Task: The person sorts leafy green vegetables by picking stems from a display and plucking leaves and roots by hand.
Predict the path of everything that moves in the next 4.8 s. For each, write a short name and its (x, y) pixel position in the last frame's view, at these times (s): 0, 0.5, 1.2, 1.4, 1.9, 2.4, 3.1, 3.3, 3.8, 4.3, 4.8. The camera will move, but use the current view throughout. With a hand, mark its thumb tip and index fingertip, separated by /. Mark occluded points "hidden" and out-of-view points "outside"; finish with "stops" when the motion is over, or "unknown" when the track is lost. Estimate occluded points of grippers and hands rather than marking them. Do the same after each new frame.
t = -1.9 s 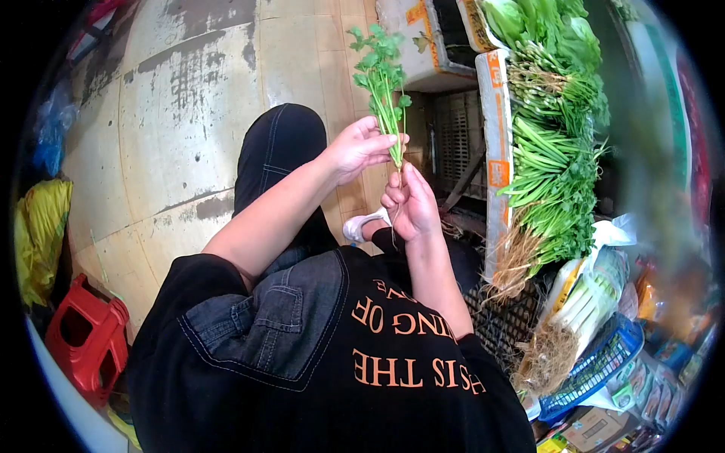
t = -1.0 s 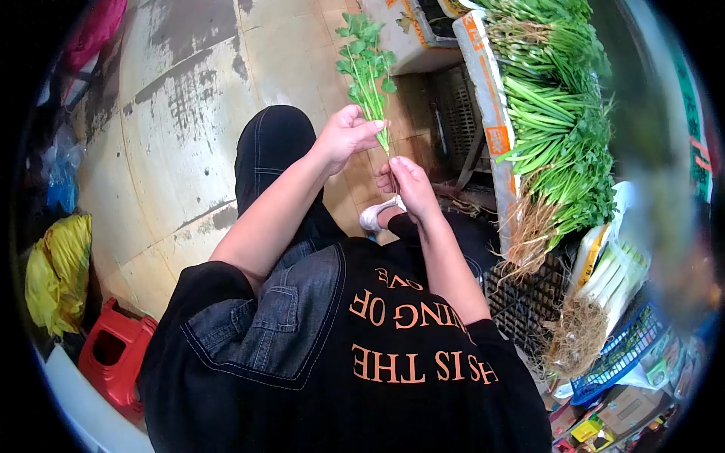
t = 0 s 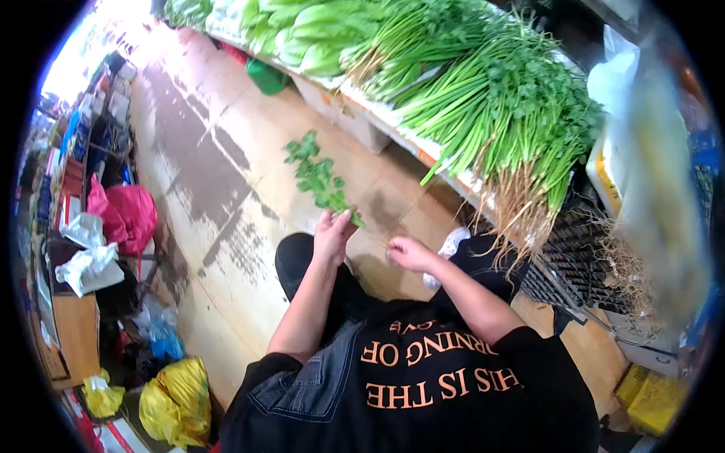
cilantro sprig with root: (325, 188) (311, 5) (398, 20) (409, 19) (406, 22) (406, 22) (406, 22) (406, 22) (406, 22) hidden hidden
thick cilantro sprig with long root: hidden hidden hidden hidden hidden hidden (566, 107) (517, 79) (416, 148) (411, 182) (321, 186)
left hand: (348, 211)/(345, 204) (337, 34)/(330, 22) (424, 35)/(410, 12) (440, 38)/(440, 16) (546, 157)/(547, 148) (560, 181)/(557, 154) (519, 96)/(525, 107) (451, 90)/(477, 97) (380, 205)/(397, 189) (375, 237)/(383, 223) (311, 255)/(326, 241)
right hand: (386, 253)/(390, 256) (408, 274)/(404, 270) (409, 274)/(406, 269) (405, 274)/(404, 270) (408, 278)/(406, 273) (413, 279)/(410, 274) (417, 277)/(412, 270) (422, 277)/(416, 271) (411, 253)/(406, 247) (436, 243)/(428, 234) (523, 124)/(519, 103)

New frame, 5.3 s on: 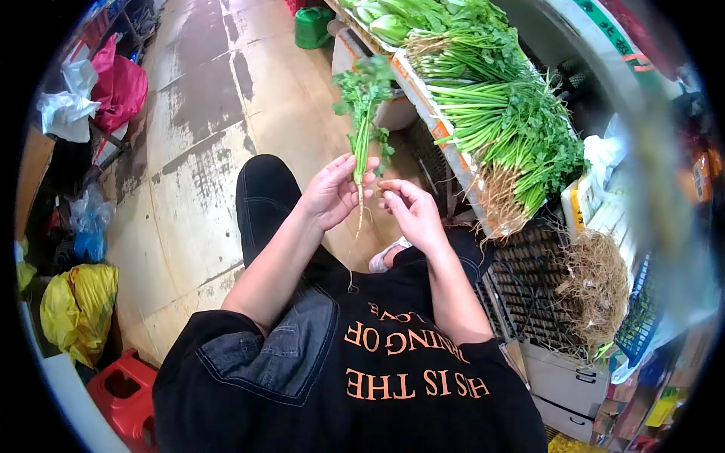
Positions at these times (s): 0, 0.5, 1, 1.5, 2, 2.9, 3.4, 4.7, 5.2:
thick cilantro sprig with long root: (364, 119) (359, 135) (347, 149) (341, 146) (344, 144) (354, 134) (362, 45) (491, 41) hidden
left hand: (349, 160)/(364, 154) (369, 164)/(383, 160) (353, 148)/(363, 138) (353, 154)/(360, 136) (356, 151)/(357, 132) (363, 146)/(356, 128) (365, 59)/(370, 46) (483, 43)/(485, 20) (521, 122)/(526, 119)
right hand: (387, 195)/(381, 187) (389, 196)/(381, 189) (393, 214)/(384, 212) (383, 207)/(384, 191) (391, 190)/(386, 185) (385, 186)/(372, 190) (387, 215)/(382, 215) (386, 234)/(384, 225) (386, 234)/(385, 225)

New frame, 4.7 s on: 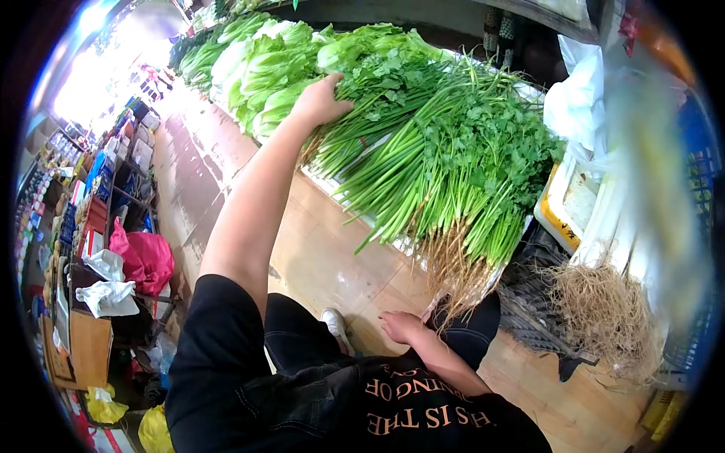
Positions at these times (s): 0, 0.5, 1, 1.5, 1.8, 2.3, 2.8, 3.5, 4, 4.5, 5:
small cilantro sprig with root: hidden hidden hidden (480, 185) (454, 160) (365, 234) (358, 291) (349, 293) (340, 289) (315, 292) (332, 293)
left hand: (349, 105)/(338, 75) (424, 172)/(428, 163) (463, 214)/(455, 205) (466, 204)/(456, 199) (422, 168)/(412, 174) (324, 266)/(331, 264) (333, 330)/(337, 328) (341, 331)/(346, 330) (340, 324)/(345, 321) (337, 312)/(341, 309) (313, 300)/(322, 298)
right hand: (384, 326)/(382, 317) (384, 326)/(383, 317) (387, 326)/(385, 320) (388, 327)/(388, 319) (390, 327)/(389, 319) (390, 328)/(389, 322) (345, 325)/(346, 308) (384, 250)/(384, 252) (368, 266)/(367, 266) (344, 317)/(344, 318) (367, 302)/(368, 303)

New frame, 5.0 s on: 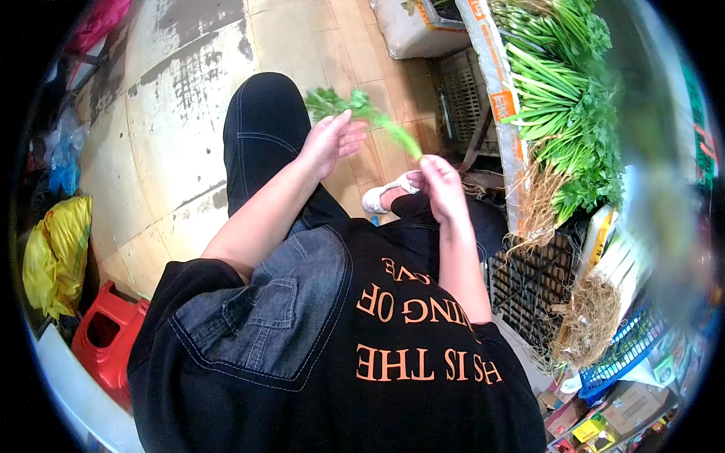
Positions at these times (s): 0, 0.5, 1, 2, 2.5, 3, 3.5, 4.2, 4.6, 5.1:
small cilantro sprig with root: (379, 120) (384, 119) (336, 108) hidden (614, 45) hidden hidden hidden hidden hidden
large cilantro sprig with root: hidden hidden hidden hidden hidden hidden hidden hidden (591, 137) (635, 129)
left hand: (351, 114)/(356, 117) (376, 144)/(380, 146) (363, 124)/(367, 122) (616, 19)/(605, 4) (613, 45)/(606, 25) (620, 265)/(623, 260) (608, 366)/(616, 364) (574, 144)/(571, 132) (576, 137)/(569, 129) (618, 127)/(616, 121)
right hand: (423, 161)/(417, 161) (410, 156)/(403, 159) (403, 166)/(398, 165) (376, 191)/(372, 185) (377, 190)/(373, 185) (384, 195)/(380, 190) stops

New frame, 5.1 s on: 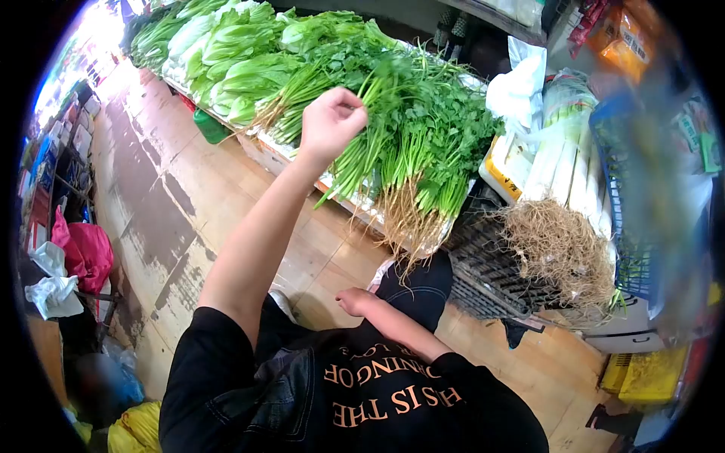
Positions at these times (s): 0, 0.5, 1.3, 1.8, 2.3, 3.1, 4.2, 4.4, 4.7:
large cilantro sprig with root: (376, 91) (361, 101) (246, 244) (271, 248) (291, 233) (288, 226) (203, 35) outside (323, 51)
left hand: (362, 113)/(359, 111) (309, 118)/(308, 114) (265, 309)/(266, 289) (274, 310)/(277, 297) (281, 298)/(282, 288) (270, 293)/(269, 287) (174, 114)/(189, 107) (239, 39)/(248, 36) (304, 68)/(294, 64)
right hand: (340, 304)/(338, 299) (342, 303)/(339, 298) (306, 297)/(299, 292) (291, 303)/(283, 292) (300, 270)/(285, 268) (280, 213)/(278, 199) (318, 286)/(313, 282) (325, 288)/(320, 284) (328, 285)/(324, 282)

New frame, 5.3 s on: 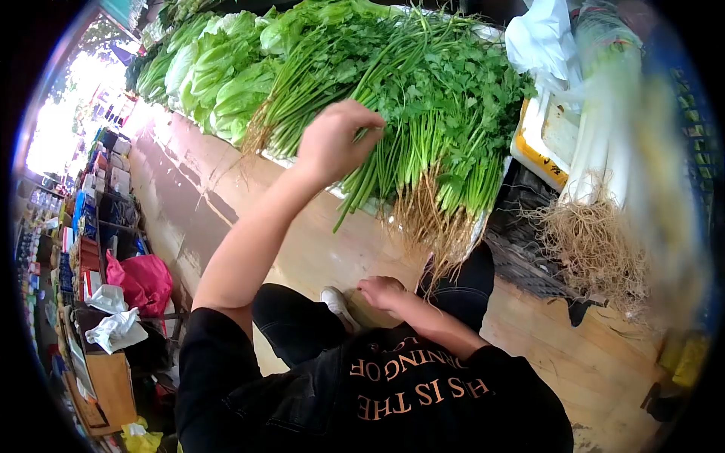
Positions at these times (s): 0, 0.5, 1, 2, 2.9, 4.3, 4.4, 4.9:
thin cilantro sprig with root: hidden hidden hidden (391, 134) (268, 114) (283, 263) (284, 264) (299, 273)
left hand: (377, 132)/(377, 124) (425, 163)/(403, 163) (427, 167)/(404, 157) (353, 157)/(351, 148) (246, 173)/(258, 157) (278, 310)/(290, 302) stops
right hand: (364, 293)/(361, 289) (368, 292)/(365, 288) (371, 292)/(368, 289) (334, 329)/(323, 318) (425, 132)/(427, 109) (275, 280)/(272, 283) (276, 282)/(274, 285) (303, 246)/(298, 245)

